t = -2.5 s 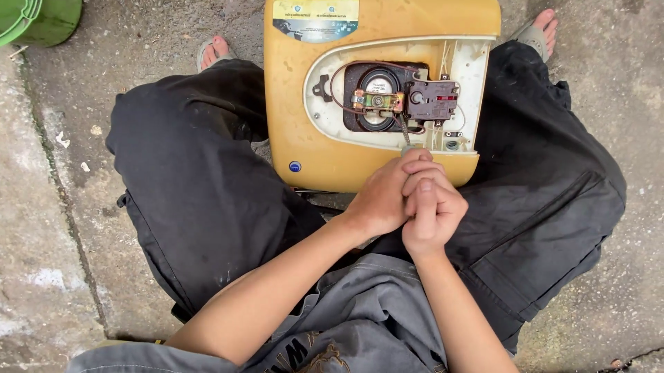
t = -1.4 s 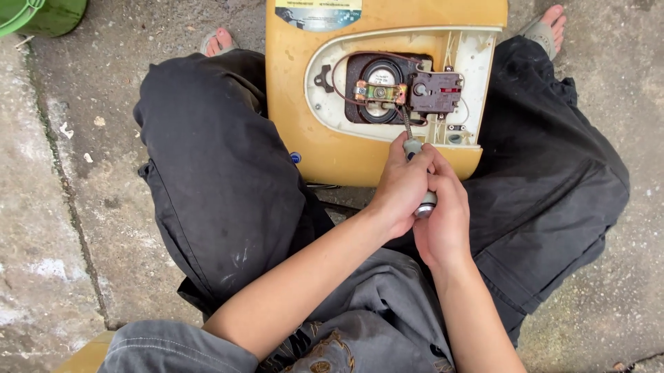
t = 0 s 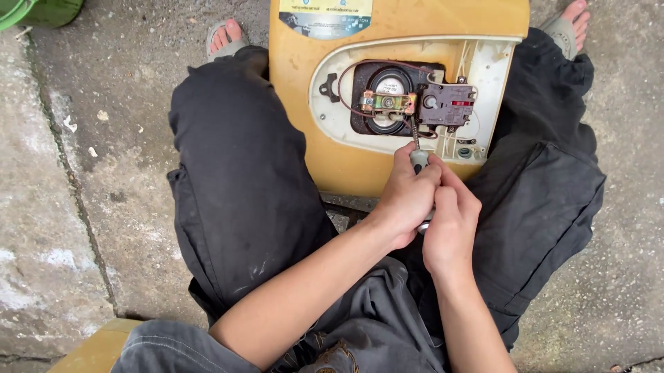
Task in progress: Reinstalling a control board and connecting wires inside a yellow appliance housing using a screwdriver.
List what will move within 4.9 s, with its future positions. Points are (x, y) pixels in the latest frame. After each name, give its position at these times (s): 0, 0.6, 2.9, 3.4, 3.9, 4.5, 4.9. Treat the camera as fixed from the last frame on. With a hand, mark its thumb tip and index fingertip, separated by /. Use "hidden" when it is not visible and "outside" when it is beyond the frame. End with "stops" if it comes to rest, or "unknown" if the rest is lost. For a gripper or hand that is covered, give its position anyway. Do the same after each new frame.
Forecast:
grey-handled screwdriver: (419, 159) (422, 147) hidden (321, 223) (291, 73) (280, 83) (311, 102)
left hand: (435, 160)/(413, 146) (446, 153)/(428, 142) unknown
right hand: (441, 189)/(430, 157) (442, 159)/(426, 147) (504, 199)/(505, 194) (484, 209)/(485, 203) unknown

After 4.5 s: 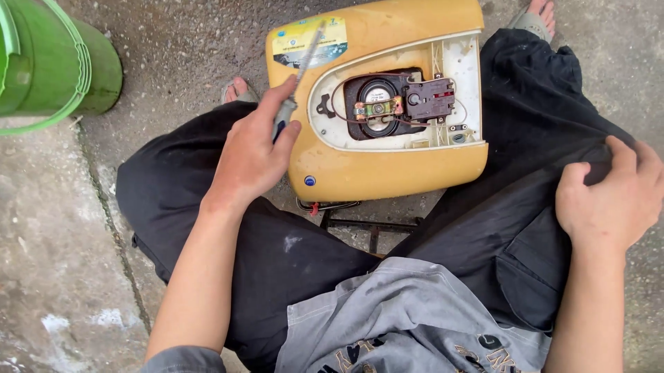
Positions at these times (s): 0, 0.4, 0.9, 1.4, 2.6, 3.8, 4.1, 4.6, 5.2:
grey-handled screwdriver: (290, 96) (317, 107) (257, 111) (224, 94) (215, 83) (233, 88) (230, 86) (234, 88) (242, 87)
left hand: (294, 126)/(295, 81) (311, 135)/(320, 94) (264, 130)/(259, 87) (238, 111)/(221, 66) (228, 102)/(203, 52) (243, 109)/(227, 59) (241, 110)/(225, 60) (246, 111)/(230, 64) (252, 112)/(239, 65)
right hand: (585, 165)/(610, 141) (593, 173)/(607, 152) (593, 175)/(605, 160) (351, 127)/(339, 121) (404, 105)/(400, 93) (406, 117)/(398, 99) (406, 115)/(392, 97) (409, 121)/(393, 91) (409, 112)/(388, 86)

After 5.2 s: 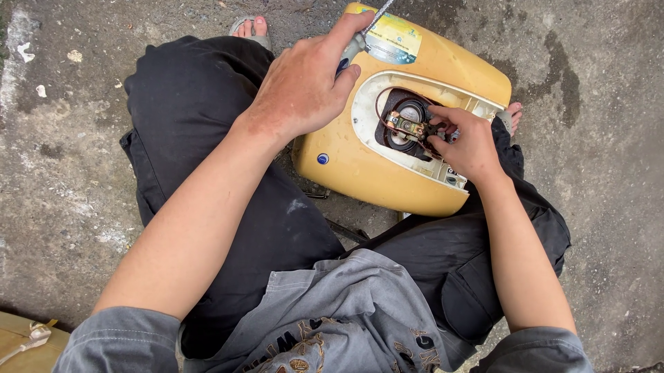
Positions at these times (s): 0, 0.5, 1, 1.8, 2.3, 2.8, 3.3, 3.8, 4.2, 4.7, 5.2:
grey-handled screwdriver: (359, 40) (360, 42) (361, 44) (361, 43) (359, 44) (359, 45) (359, 47) (356, 34) (341, 30) (352, 26) (397, 70)
left hand: (352, 68)/(370, 19) (354, 67)/(372, 18) (354, 69)/(372, 23) (355, 69)/(371, 23) (352, 68)/(367, 23) (353, 69)/(370, 23) (352, 71)/(370, 28) (350, 62)/(357, 26) (335, 56)/(351, 5) (349, 59)/(352, 15) (400, 108)/(395, 97)
right hand: (433, 140)/(429, 110) (430, 142)/(426, 136) (433, 141)/(428, 112) (423, 136)/(427, 114) (428, 139)/(426, 120) (428, 144)/(428, 127) (429, 144)/(427, 126) (384, 130)/(379, 120) (356, 118)/(357, 118) (378, 121)/(380, 117) (409, 117)/(414, 117)

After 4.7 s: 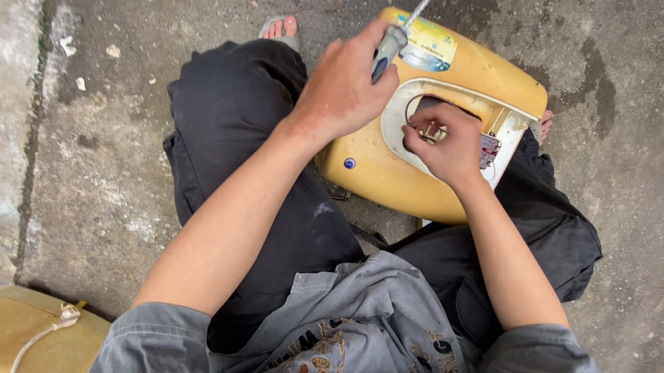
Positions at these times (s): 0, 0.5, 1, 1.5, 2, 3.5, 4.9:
grey-handled screwdriver: (396, 36) (438, 81) (458, 95) (463, 82) (462, 72) (470, 75) (470, 123)
small metal screw: hidden (447, 128) (455, 140) (461, 141) (452, 138) (450, 137) hidden
left hand: (391, 69)/(397, 26) (438, 119)/(433, 108) (448, 133)/(448, 119) (480, 86)/(461, 93) (476, 78)/(453, 97) (482, 84)/(451, 98) (477, 123)/(495, 106)
right hand: (410, 128)/(413, 125) (446, 127)/(452, 128) (456, 145)/(457, 147) (468, 144)/(465, 143) (464, 143)/(456, 144) (458, 145)/(455, 140) (479, 134)/(481, 127)

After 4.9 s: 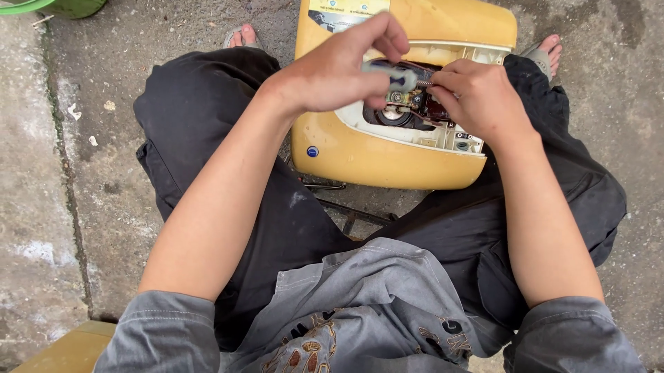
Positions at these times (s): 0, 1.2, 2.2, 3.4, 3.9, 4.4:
grey-handled screwdriver: (405, 80) (423, 61) (396, 23) (434, 65) (438, 55) (450, 72)
left hand: (386, 79)/(403, 55) (427, 89)/(411, 85) (406, 46)/(394, 44) (423, 88)/(415, 80) (432, 81)/(419, 72) (431, 100)/(430, 87)
right hand: (434, 87)/(435, 80) (439, 92)/(444, 96) (427, 101)/(412, 97) (426, 102)/(430, 98) (422, 101)/(431, 88) (474, 104)/(474, 33)

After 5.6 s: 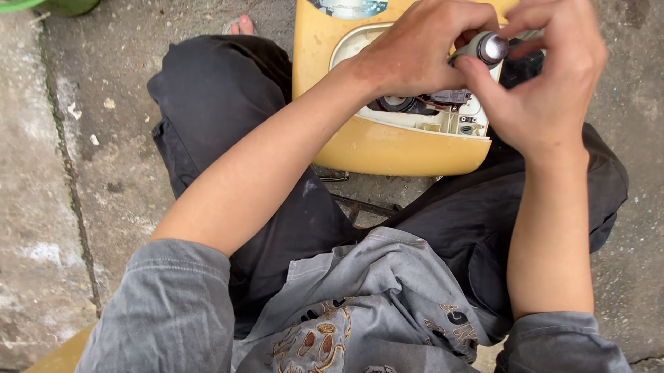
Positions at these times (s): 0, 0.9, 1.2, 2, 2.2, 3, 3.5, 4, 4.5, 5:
grey-handled screwdriver: (477, 52) (475, 48) (477, 60) (472, 60) (493, 52) (466, 64) (467, 60) (477, 60) (477, 50) (463, 48)
left hand: (481, 74)/(469, 52) (459, 69)/(494, 32) (470, 79)/(473, 57) (473, 82)/(484, 39) (478, 72)/(476, 46) (471, 89)/(483, 71) (476, 87)/(483, 64) (469, 79)/(478, 57) (490, 73)/(472, 59) (467, 74)/(467, 55)
right hand: (466, 55)/(506, 41) (478, 61)/(487, 18) (447, 54)/(499, 54) (470, 65)/(473, 37) (454, 49)/(502, 38) (467, 71)/(479, 46) (475, 67)/(468, 35) (459, 69)/(474, 28) (464, 60)/(484, 19) (473, 50)/(505, 17)

